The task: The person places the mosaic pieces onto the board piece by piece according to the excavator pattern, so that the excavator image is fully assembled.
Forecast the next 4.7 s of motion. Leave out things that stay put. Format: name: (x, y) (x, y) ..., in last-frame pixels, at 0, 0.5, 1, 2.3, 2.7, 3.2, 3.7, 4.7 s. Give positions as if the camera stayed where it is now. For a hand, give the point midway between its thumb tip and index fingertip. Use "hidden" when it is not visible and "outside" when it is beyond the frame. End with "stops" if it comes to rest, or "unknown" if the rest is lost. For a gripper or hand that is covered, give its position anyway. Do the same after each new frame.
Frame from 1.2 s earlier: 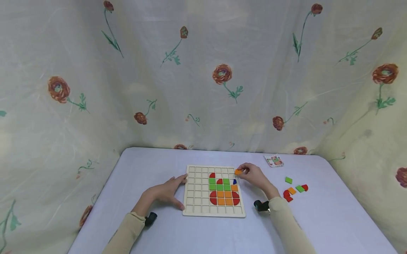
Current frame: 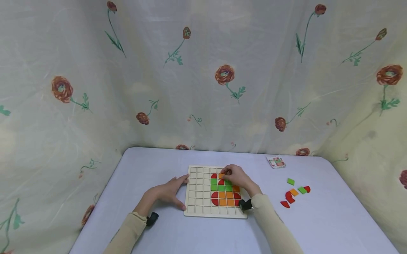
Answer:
red quarter-circle tile: (286, 204) (286, 204) (286, 204) (279, 198) (278, 197) (256, 183) (231, 173) (226, 175)
right hand: (224, 172) (223, 172) (239, 175) (278, 194) (276, 194) (255, 180) (231, 172) (228, 172)

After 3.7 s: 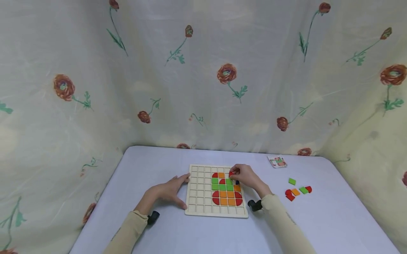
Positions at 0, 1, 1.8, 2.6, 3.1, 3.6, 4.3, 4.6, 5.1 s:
orange square tile: (296, 192) (296, 192) hidden (294, 190) (256, 184) (215, 181) (208, 181) stops
right hand: (232, 171) (229, 171) (280, 183) (294, 188) (257, 181) (218, 179) (212, 178) (212, 177) (221, 175)

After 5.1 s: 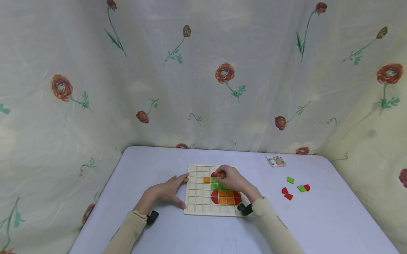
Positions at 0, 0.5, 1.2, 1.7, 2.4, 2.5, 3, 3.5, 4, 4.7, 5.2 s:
green square tile: (291, 180) (290, 180) (290, 181) (271, 180) (208, 179) (204, 180) (200, 179) stops
right hand: (219, 175) (268, 174) (290, 179) (271, 178) (212, 178) (208, 177) (204, 176) (207, 174) (239, 179) (283, 187) (282, 187)

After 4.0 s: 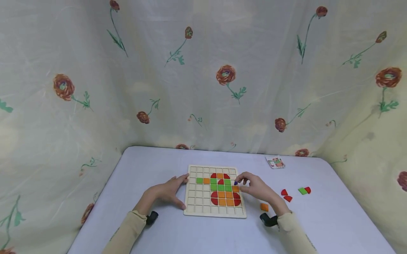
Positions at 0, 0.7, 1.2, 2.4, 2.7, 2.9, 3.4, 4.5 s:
red quarter-circle tile: (284, 193) (284, 192) (282, 192) (200, 181) (194, 180) stops
right hand: (239, 180) (283, 188) (281, 189) (203, 178) (198, 176) (197, 176) (197, 176) (272, 185)

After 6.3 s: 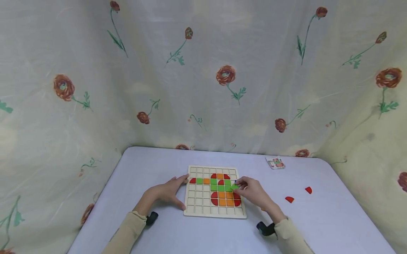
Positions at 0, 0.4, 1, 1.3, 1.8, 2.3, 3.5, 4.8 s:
green square tile: (235, 188) (205, 189) (192, 186) stops
orange square tile: (265, 207) (265, 207) (265, 207) (265, 207) (265, 207) hidden (231, 198) (191, 194)
right hand: (237, 184) (209, 185) (196, 182) (196, 183) (215, 184) (254, 195) (232, 194) (196, 189)

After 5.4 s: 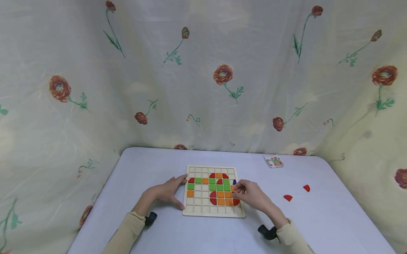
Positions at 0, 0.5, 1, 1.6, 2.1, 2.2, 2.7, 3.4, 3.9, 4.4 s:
red quarter-circle tile: (288, 198) (287, 195) (287, 193) (283, 192) (232, 193) (216, 195) (190, 201) stops
right hand: (236, 188) (283, 192) (285, 190) (281, 190) (232, 190) (220, 192) (193, 197) (193, 196) (220, 189) (285, 181)

